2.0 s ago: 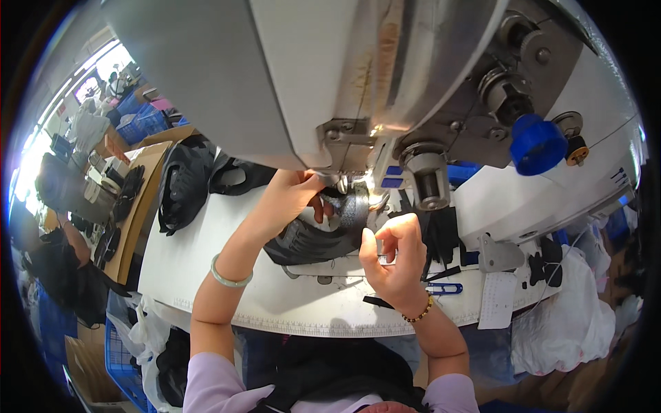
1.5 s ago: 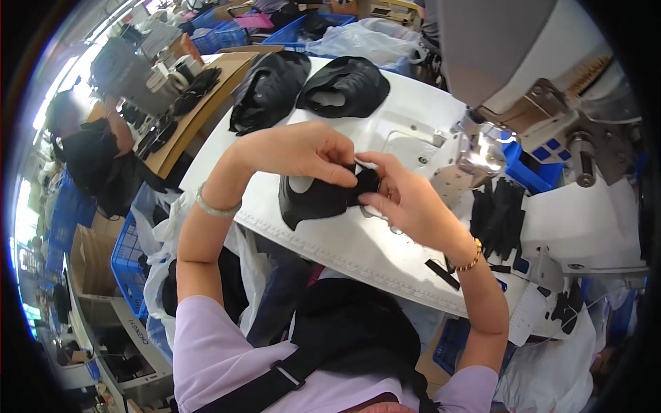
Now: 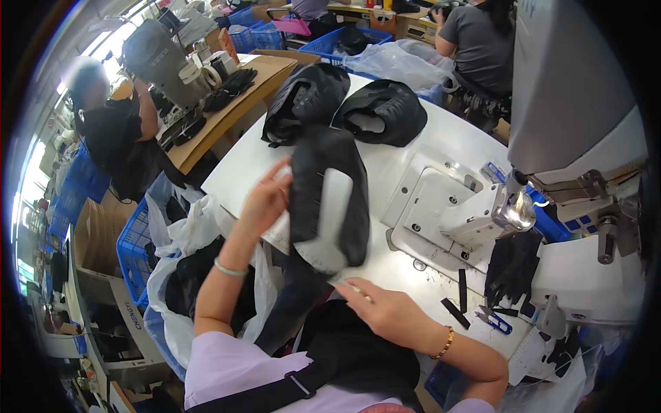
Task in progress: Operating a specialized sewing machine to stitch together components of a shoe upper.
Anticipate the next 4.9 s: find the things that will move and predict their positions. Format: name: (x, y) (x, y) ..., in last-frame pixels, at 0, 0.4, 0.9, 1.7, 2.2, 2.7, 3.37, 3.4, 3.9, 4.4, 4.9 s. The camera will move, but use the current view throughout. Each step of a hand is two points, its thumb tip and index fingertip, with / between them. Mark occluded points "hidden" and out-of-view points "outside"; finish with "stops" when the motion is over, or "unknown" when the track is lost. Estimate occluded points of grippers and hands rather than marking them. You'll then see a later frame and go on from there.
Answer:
black shoe upper: (328, 201) (310, 109) stops
black shoe upper: (382, 113) (382, 113) (391, 116) (447, 221) (492, 227) (502, 217) (485, 210) stops
short black webbing strip: (463, 290) (463, 290) (463, 290) (463, 290) (463, 290) (463, 290) (459, 280) (460, 281) (472, 275) (462, 275) (464, 273)
left hand: (291, 175)/(296, 156) (289, 84)/(277, 76) (397, 123)/(381, 108) (403, 178)/(422, 198) (487, 188)/(479, 198) (485, 170)/(480, 171) (439, 281)/(462, 279) (441, 279)/(465, 277) (463, 280)/(474, 268) (457, 270)/(464, 262) (455, 264)/(456, 263)
right hand: (367, 311)/(350, 293) (392, 288)/(384, 276) (407, 277)/(401, 267) (418, 271)/(407, 255) (474, 241)/(476, 233) (497, 234)/(496, 232) (462, 293)/(462, 289) (462, 294)/(461, 289) (469, 285)/(474, 279) (463, 277)/(467, 274) (455, 285)/(476, 269)

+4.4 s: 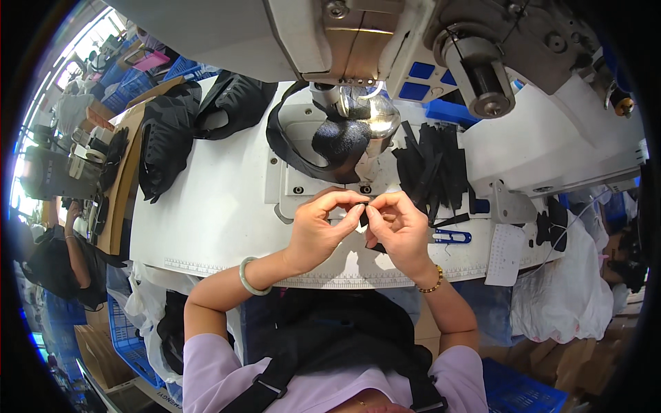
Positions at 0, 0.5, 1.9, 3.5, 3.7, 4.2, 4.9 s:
black shoe upper: (322, 141) (322, 141) (322, 141) (326, 159) (329, 159) (327, 156) (320, 151)
short black webbing strip: (365, 214) (358, 212) (364, 206) (344, 132) (346, 129) (346, 129) hidden
left hand: (357, 210)/(361, 199) (345, 208)/(349, 205) (349, 207)/(348, 209) (335, 123)/(335, 126) (332, 119)/(338, 122) (333, 115)/(340, 123) (344, 117)/(344, 129)
right hand: (368, 214)/(373, 208) (359, 229)/(370, 201) (371, 223)/(370, 199) (356, 168)/(354, 135) (355, 168)/(355, 134) (357, 168)/(362, 137) (371, 165)/(385, 161)

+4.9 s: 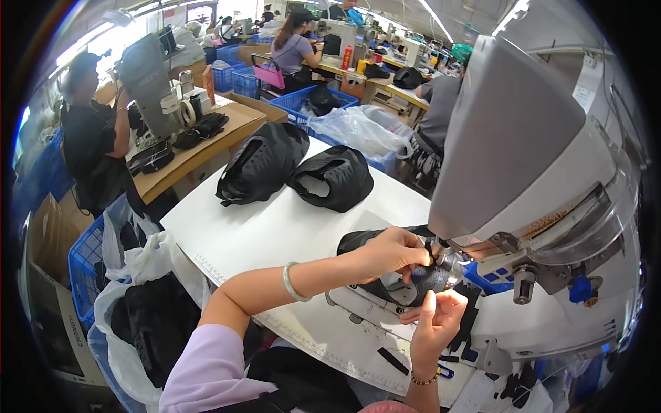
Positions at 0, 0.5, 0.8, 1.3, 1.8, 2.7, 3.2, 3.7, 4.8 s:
black shoe upper: (398, 268) (398, 265) (397, 266) (311, 282) (321, 266) (305, 283) (255, 159) (264, 160) (264, 160)
black shoe upper: (333, 179) (333, 179) (333, 179) (333, 179) (333, 179) (333, 179) (333, 179) (336, 176) (393, 271)
left hand: (429, 257)/(424, 264) (436, 245)/(431, 255) (437, 248)/(436, 253) (326, 288)/(340, 277) (320, 273)/(338, 250) (275, 247)/(287, 248) (224, 139)/(222, 140) (345, 182)/(330, 169) (408, 255)/(406, 254)
right hand: (428, 295)/(437, 297) (434, 290)/(444, 292) (438, 296)/(452, 300) (347, 304)/(356, 275) (340, 300)/(343, 287) (306, 349)/(294, 338) (331, 320)/(324, 310) (340, 317)/(334, 306) (397, 298)/(387, 298)

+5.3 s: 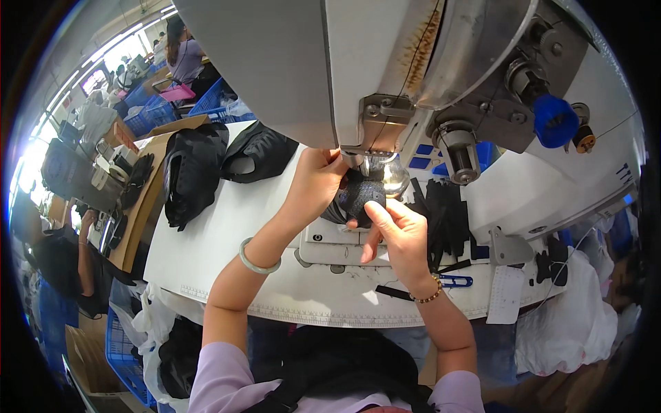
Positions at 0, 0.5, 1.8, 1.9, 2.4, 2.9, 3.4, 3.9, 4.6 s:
black shoe upper: (353, 196) (340, 191) stops
short black webbing strip: (393, 293) (395, 283) (357, 257) (365, 265) (365, 267) (361, 248) (359, 250) stops
left hand: (354, 153)/(357, 165) (336, 262)/(340, 263) (352, 257)/(353, 252) (358, 264)/(358, 258) (357, 268)/(368, 257) (356, 253)/(360, 240) (354, 251)/(356, 241) (355, 255)/(356, 245) (356, 257)/(354, 250)
right hand: (371, 207)/(359, 213) (401, 282)/(405, 276) (375, 261)/(371, 259) (378, 269)/(374, 265) (375, 265)/(376, 265) (369, 250)/(371, 244) (366, 254)/(368, 243) (364, 258)/(368, 248) (365, 258)/(370, 250)

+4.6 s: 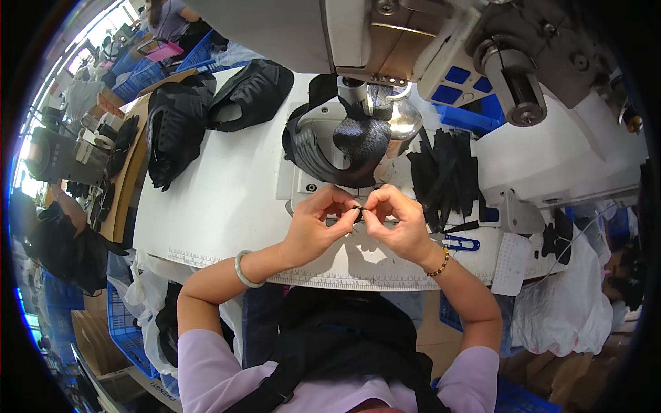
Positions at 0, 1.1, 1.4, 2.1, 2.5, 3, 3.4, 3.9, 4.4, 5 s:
black shoe upper: (337, 139) (337, 139) (337, 139) (341, 160) (339, 161) (337, 162) (336, 163) (328, 163) stops
short black webbing strip: (358, 212) (366, 211) (361, 213) (365, 147) (368, 135) (369, 133) (369, 132) (368, 125) stops
left hand: (354, 213)/(353, 206) (355, 211)/(354, 211) (352, 216)/(351, 215) (352, 132)/(347, 138) (354, 127)/(348, 138) (356, 128)/(348, 139) (360, 128)/(352, 126) (354, 112)/(359, 112) (355, 118)/(359, 113) (357, 119)/(360, 113)
right hand: (364, 215)/(370, 207) (368, 223)/(371, 205) (370, 222)/(379, 201) (380, 164)/(399, 155) (379, 169)/(384, 139) (375, 171)/(377, 141) (376, 171)/(378, 138) (370, 164)/(380, 133) (370, 164)/(382, 134) (372, 160)/(376, 130)

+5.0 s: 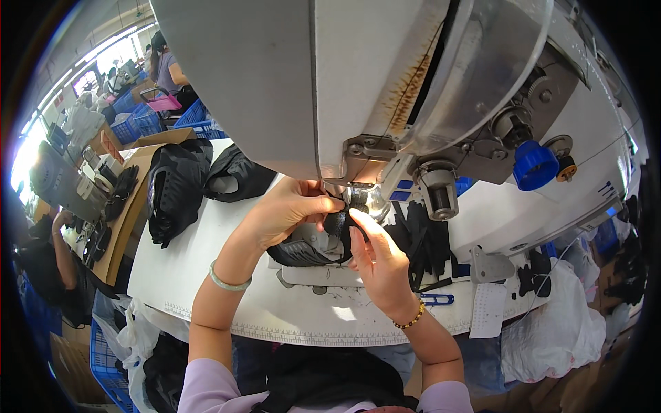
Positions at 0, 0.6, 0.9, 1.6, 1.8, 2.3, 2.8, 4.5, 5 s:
black shoe upper: (315, 239) (315, 240) (315, 239) (320, 248) (322, 250) (324, 244) (318, 242) (254, 248) (257, 253)
left hand: (338, 204)/(341, 197) (336, 201)/(341, 192) (336, 196)/(341, 191) (339, 199)/(342, 195) (340, 203)/(345, 197) (351, 182)/(350, 196) (333, 201)/(333, 208) (243, 242)/(246, 237) (214, 273)/(209, 272)
right hand: (351, 237)/(354, 212) (354, 236)/(352, 214) (351, 235)/(355, 212) (356, 246)/(377, 244) (357, 249)/(377, 246) (373, 235)/(388, 231) (356, 239)/(370, 237) (281, 282)/(262, 276) (285, 278)/(289, 265)

